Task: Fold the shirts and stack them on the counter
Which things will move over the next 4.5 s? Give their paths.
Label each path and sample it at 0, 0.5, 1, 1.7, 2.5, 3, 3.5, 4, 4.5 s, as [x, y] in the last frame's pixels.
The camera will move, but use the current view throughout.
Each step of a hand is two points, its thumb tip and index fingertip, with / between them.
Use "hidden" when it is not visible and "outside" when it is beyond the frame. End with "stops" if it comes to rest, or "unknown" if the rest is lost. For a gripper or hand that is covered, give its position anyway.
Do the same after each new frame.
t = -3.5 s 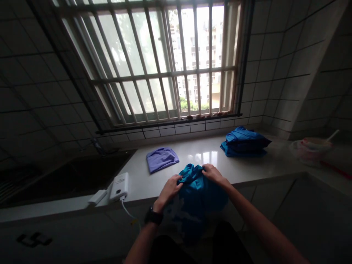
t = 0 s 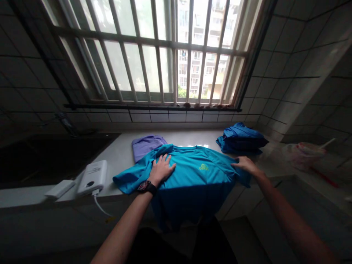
left hand: [174, 164]/[171, 156] [175, 163]/[171, 156] [175, 164]/[171, 156] [176, 164]/[172, 157] [175, 164]/[171, 156] [173, 164]/[171, 156] [173, 164]/[170, 156] [173, 164]/[170, 156] [152, 164]/[151, 163]
right hand: [232, 164]/[233, 162] [218, 146]/[222, 146] [207, 155]/[211, 158] [202, 161]/[199, 161] [206, 157]/[204, 154] [203, 165]/[199, 169] [207, 157]/[208, 151] [202, 163]/[202, 155] [202, 163]/[202, 155]

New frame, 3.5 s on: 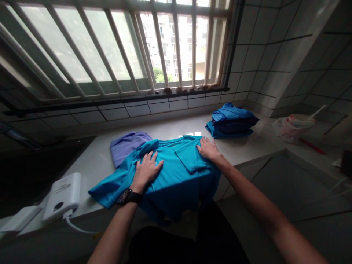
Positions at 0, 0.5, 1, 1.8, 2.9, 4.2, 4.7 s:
turquoise T-shirt with white print: [175, 177] [177, 176] [176, 178] [180, 177] [175, 150] [182, 170] [181, 163]
left hand: [161, 160]/[157, 152] [161, 161]/[157, 153] [134, 166]/[134, 165] [155, 169]/[155, 159] [129, 115]/[126, 111] [153, 176]/[158, 165] [170, 177]/[162, 170]
right hand: [197, 147]/[198, 140] [192, 154]/[192, 145] [192, 154]/[192, 145] [192, 154]/[191, 145] [197, 96]/[193, 93] [202, 172]/[202, 159] [198, 148]/[195, 142]

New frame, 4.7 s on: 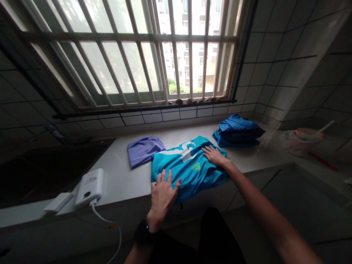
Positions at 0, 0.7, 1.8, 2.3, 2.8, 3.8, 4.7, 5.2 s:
turquoise T-shirt with white print: [188, 167] [187, 169] [190, 165] [188, 162] [189, 167] [194, 163] [149, 150] [146, 151]
left hand: [178, 180]/[171, 172] [176, 183]/[167, 175] [163, 160]/[165, 154] [183, 181]/[177, 171] [166, 193]/[178, 183] [188, 161]/[184, 157] [146, 142]/[144, 139] [145, 146]/[143, 145]
right hand: [204, 155]/[202, 149] [197, 163]/[195, 156] [218, 160]/[206, 150] [203, 168]/[197, 161] [205, 190]/[193, 181] [207, 159]/[206, 156] stops

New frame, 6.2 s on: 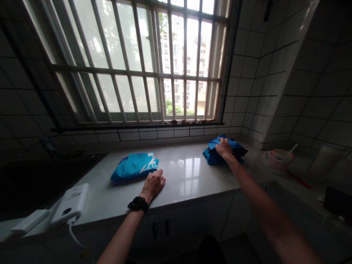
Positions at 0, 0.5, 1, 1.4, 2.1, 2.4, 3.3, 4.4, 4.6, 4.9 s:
royal blue marathon T-shirt: [225, 144] [219, 144] [172, 173] [185, 172] [187, 187] [190, 187] [198, 190] [178, 191] [176, 193] [184, 196]
left hand: [162, 177]/[162, 176] [162, 177]/[163, 176] [159, 176]/[163, 176] [162, 173]/[162, 174] [164, 176]/[166, 176] [169, 177]/[167, 176] [170, 178]/[169, 180] [138, 181]/[147, 169] [153, 190]/[151, 180] [154, 193]/[155, 183]
right hand: [217, 146]/[216, 142] [211, 130]/[211, 131] [181, 131]/[182, 135] [199, 150]/[202, 141] [185, 163]/[187, 164] unknown

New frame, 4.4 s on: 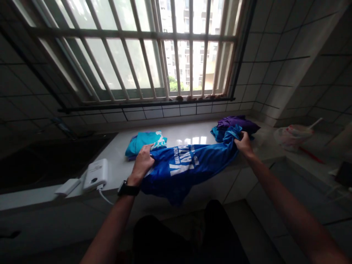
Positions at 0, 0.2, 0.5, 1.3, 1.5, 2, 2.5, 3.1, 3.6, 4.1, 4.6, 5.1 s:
royal blue marathon T-shirt: [187, 165] [185, 167] [194, 169] [182, 205] [182, 207] [182, 175] [185, 172] [186, 170] [185, 170] [188, 169] stops
left hand: [150, 156]/[156, 145] [164, 163]/[161, 155] [165, 166]/[165, 157] [175, 181]/[172, 167] [162, 199]/[163, 189] [150, 151]/[147, 140] [176, 160]/[174, 153] [171, 155]/[170, 152] stops
right hand: [231, 137]/[235, 131] [219, 152]/[218, 142] [208, 162]/[207, 157] [194, 200]/[184, 191] [202, 166]/[204, 168] [209, 144]/[211, 140] [195, 155]/[196, 149] [201, 148]/[203, 143] [201, 148]/[205, 142] stops

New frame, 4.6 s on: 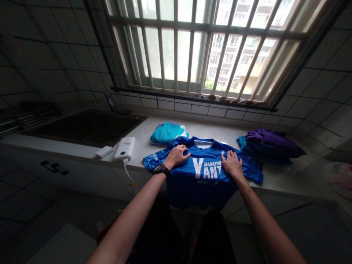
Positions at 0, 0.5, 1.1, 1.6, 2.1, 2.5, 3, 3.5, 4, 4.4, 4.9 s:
royal blue marathon T-shirt: [202, 172] [202, 170] [202, 171] [202, 170] [200, 172] [201, 172] [194, 172] [194, 172] [199, 171] stops
left hand: [190, 153]/[189, 151] [190, 153]/[189, 151] [190, 153]/[189, 151] [190, 153]/[189, 151] [190, 153]/[189, 151] [190, 153]/[189, 151] [191, 153]/[189, 151] [190, 154]/[189, 151] [191, 157]/[191, 150] [165, 152]/[167, 150] [154, 144]/[152, 146]

